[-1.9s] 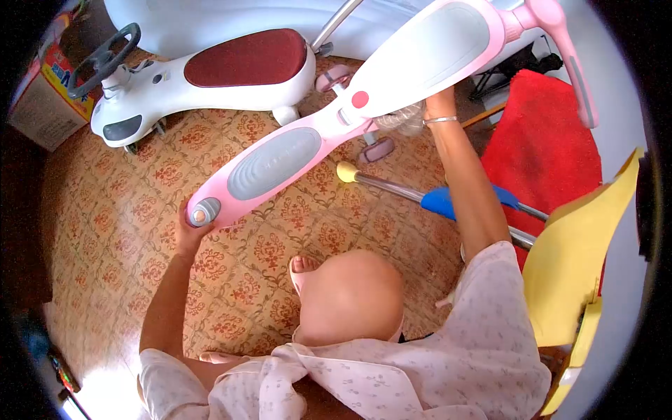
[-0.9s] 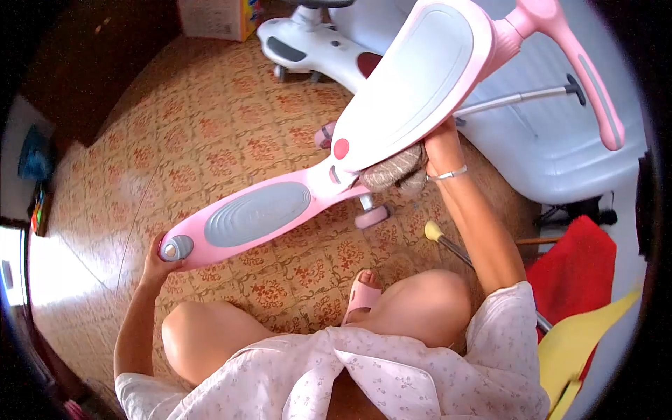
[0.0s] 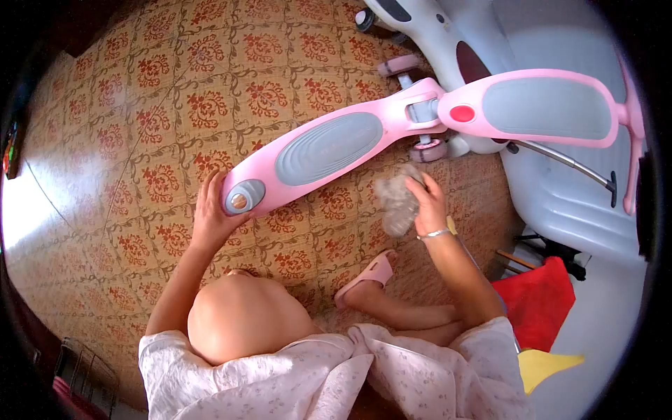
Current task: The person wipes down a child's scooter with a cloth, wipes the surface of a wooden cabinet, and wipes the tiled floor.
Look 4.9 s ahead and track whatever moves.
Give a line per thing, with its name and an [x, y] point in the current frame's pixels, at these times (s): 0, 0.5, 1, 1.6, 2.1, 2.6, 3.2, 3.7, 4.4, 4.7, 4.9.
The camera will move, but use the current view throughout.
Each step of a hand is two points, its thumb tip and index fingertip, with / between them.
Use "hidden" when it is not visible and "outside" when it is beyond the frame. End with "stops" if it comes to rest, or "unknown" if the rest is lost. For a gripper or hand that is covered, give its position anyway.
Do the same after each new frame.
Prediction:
pink child's scooter: [420, 111] [426, 110] [426, 109] [426, 113] [424, 117] [421, 126] [417, 122] [438, 117] [441, 112] [441, 112] [433, 110]
gray-brown cloth: [398, 199] [253, 171] [296, 144] [298, 183] [277, 192] [265, 188] [233, 202] [291, 178] [306, 158] [347, 139] [356, 132]
left hand: [250, 213]/[222, 170] [264, 206]/[236, 162] [264, 204]/[235, 162] [261, 206]/[233, 164] [252, 214]/[232, 165] [228, 222]/[202, 181] [188, 190]/[190, 176] [260, 192]/[237, 158] [277, 193]/[273, 173] [283, 181]/[284, 156] [285, 195]/[288, 146]
right hand: [408, 176]/[409, 165] [255, 162]/[255, 153] [308, 161]/[302, 145] [305, 197]/[308, 184] [274, 206]/[280, 188] [276, 160]/[272, 147] [247, 248]/[240, 241] [344, 142]/[337, 151] [296, 173]/[289, 157] [345, 135]/[340, 122] [323, 145]/[318, 121]

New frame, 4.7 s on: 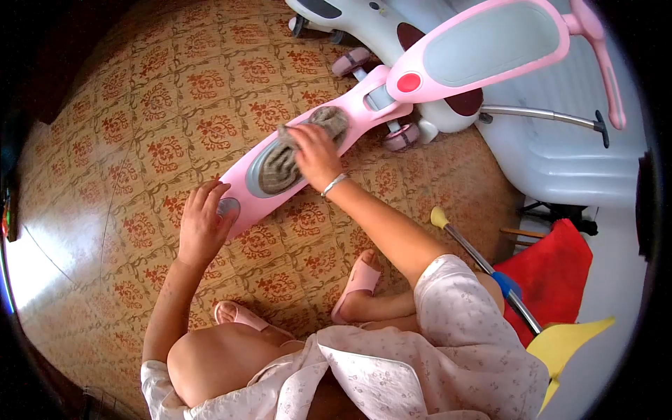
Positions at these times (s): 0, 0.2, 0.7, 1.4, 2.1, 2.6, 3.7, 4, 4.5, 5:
pink child's scooter: [377, 99] [376, 99] [378, 97] [372, 101] [366, 105] [366, 108] [359, 110] [362, 110] stops
gray-brown cloth: [294, 152] [302, 144] [362, 119] [335, 152] [314, 204] [292, 202] [287, 184] [285, 157] [302, 149] [329, 139]
left hand: [232, 209]/[226, 184] [245, 220]/[235, 173] [248, 218]/[233, 173] [239, 228]/[223, 183] [234, 232]/[218, 188] [236, 230]/[219, 187] [229, 236]/[210, 195] [230, 237]/[207, 199] [234, 230]/[212, 194] [235, 229]/[213, 194]
right hand: [292, 150]/[282, 137] [272, 165]/[262, 142] [348, 133]/[336, 115] [347, 139]/[342, 120] [327, 187]/[313, 177] [304, 186]/[298, 170] [263, 203]/[255, 177] [281, 159]/[269, 152] [312, 152]/[309, 142] [353, 134]/[346, 118]

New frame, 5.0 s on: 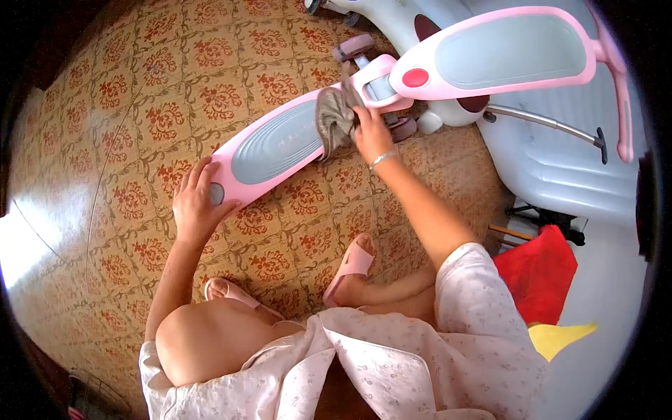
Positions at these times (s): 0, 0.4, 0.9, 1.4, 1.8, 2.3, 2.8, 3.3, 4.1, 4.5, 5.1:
pink child's scooter: [379, 89] [377, 90] [380, 88] [375, 88] [378, 89] [368, 94] [371, 93] [362, 96] [358, 100] stops
gray-brown cloth: [335, 119] [254, 185] [249, 146] [312, 143] [356, 109] [344, 86] [330, 112] [330, 132] [271, 138] [403, 150] [317, 135]
left hand: [233, 203]/[213, 165] [229, 185]/[216, 163] [205, 175]/[192, 155] [222, 187]/[197, 159] [215, 191]/[192, 164] [206, 199]/[183, 173] [201, 201]/[180, 178] [204, 198]/[183, 176] [195, 204]/[177, 183] stops
right hand: [360, 116]/[354, 99] [258, 207]/[263, 181] [258, 129]/[259, 122] [318, 96]/[312, 86] [372, 96]/[364, 74] [348, 111]/[338, 101] [341, 102]/[329, 88] [349, 142]/[339, 132] [294, 134]/[284, 129] [417, 131]/[407, 122] [309, 141]/[315, 128]

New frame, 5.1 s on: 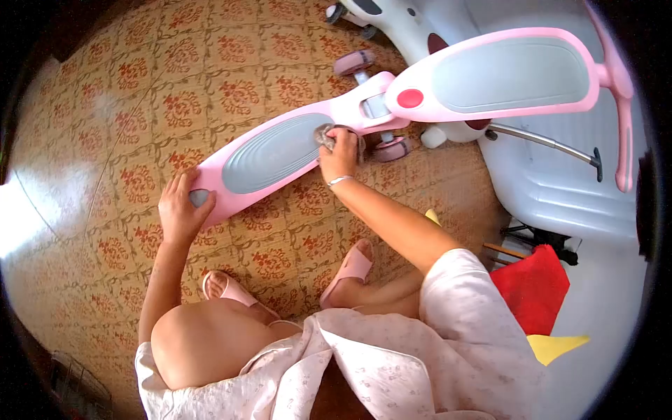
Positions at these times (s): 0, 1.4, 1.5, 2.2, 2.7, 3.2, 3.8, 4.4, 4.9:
pink child's scooter: [375, 107] [367, 110] [369, 109] [383, 106] [371, 105] [349, 119] [415, 103] stops
gray-brown cloth: [332, 138] [201, 234] [191, 257] [265, 146] [344, 110] [448, 170] [414, 78] [577, 80] [480, 103]
left hand: [208, 192]/[195, 171] [138, 215]/[150, 195] [134, 216]/[152, 193] [221, 196]/[212, 164] [215, 219]/[204, 174] [189, 189]/[187, 187] [365, 61]/[385, 78] [450, 95]/[427, 73] [505, 91]/[473, 49]
right hand: [323, 143]/[332, 131] [215, 252]/[200, 240] [202, 252]/[186, 247] [286, 133]/[280, 135] [362, 123]/[357, 119] [462, 181]/[453, 170] [431, 109]/[429, 99] [591, 107]/[600, 82] [486, 119]/[504, 113]

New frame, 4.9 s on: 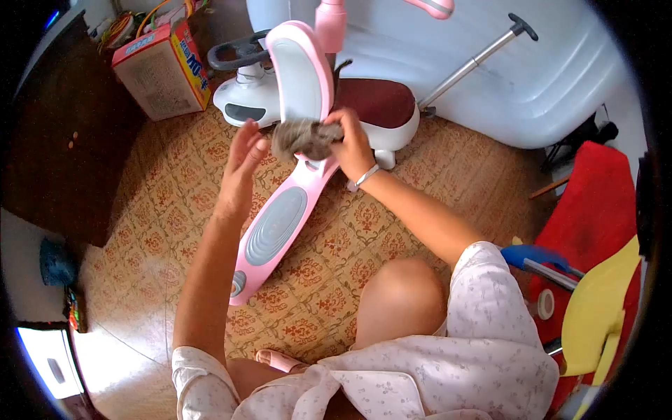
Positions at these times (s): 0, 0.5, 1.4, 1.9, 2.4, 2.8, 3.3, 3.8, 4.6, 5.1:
pink child's scooter: [311, 161] [314, 151] [289, 188] [270, 204] [242, 233] [209, 272] [189, 315] [182, 328] [185, 322] [170, 338]
gray-brown cloth: [307, 139] [356, 160] [315, 182] [281, 272] [291, 184] [267, 241] [227, 264] [203, 287] [217, 290] [116, 311]
left hand: [265, 140]/[255, 123] [339, 103]/[264, 63] [289, 153]/[221, 115] [254, 185]/[190, 144] [213, 245]/[180, 213] [158, 312]/[140, 292] [137, 354]/[119, 330] [130, 367]/[110, 343] [131, 357]/[111, 329] [134, 355]/[114, 329]
right hand: [331, 139]/[332, 122] [369, 156]/[371, 131] [327, 198]/[316, 181] [287, 261]/[272, 261] [298, 185]/[289, 174] [283, 238]/[265, 239] [243, 283]/[216, 281] [192, 302]/[197, 300] [231, 292]/[213, 292] [136, 324]/[91, 282]

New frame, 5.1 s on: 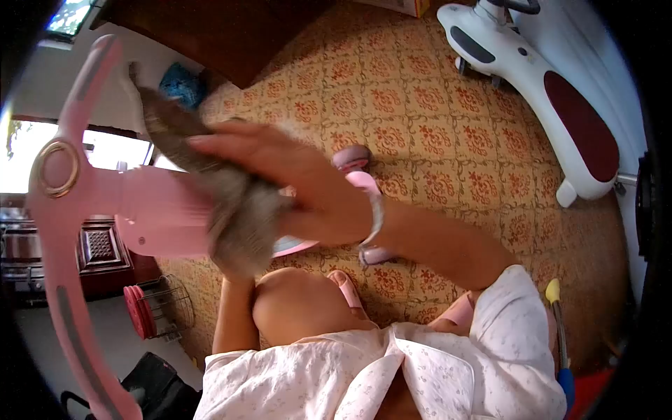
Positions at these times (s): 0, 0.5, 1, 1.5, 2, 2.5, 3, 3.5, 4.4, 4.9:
pink child's scooter: [268, 218] [273, 206] [269, 205] [296, 210] [327, 203] [320, 203] [322, 203] [319, 205] [339, 193] [459, 153]
gray-brown cloth: [226, 194] [308, 210] [118, 211] [320, 205] [370, 178] [378, 209] [371, 163] [394, 230] [411, 168] [572, 70]
left hand: [215, 233]/[208, 186] [223, 225]/[226, 193] [258, 220]/[236, 201] [222, 226]/[220, 175] [223, 221]/[227, 177] [220, 221]/[213, 176] [222, 226]/[215, 178] [221, 220]/[211, 183] [281, 205]/[279, 194] [430, 197]/[395, 100]
right hand: [249, 224]/[204, 137] [311, 221]/[300, 187] [135, 208]/[101, 116] [317, 188]/[297, 185] [376, 185]/[366, 166] [384, 244]/[371, 236] [356, 187]/[340, 176] [399, 226]/[397, 224] [426, 166]/[418, 152] [596, 81]/[566, 70]

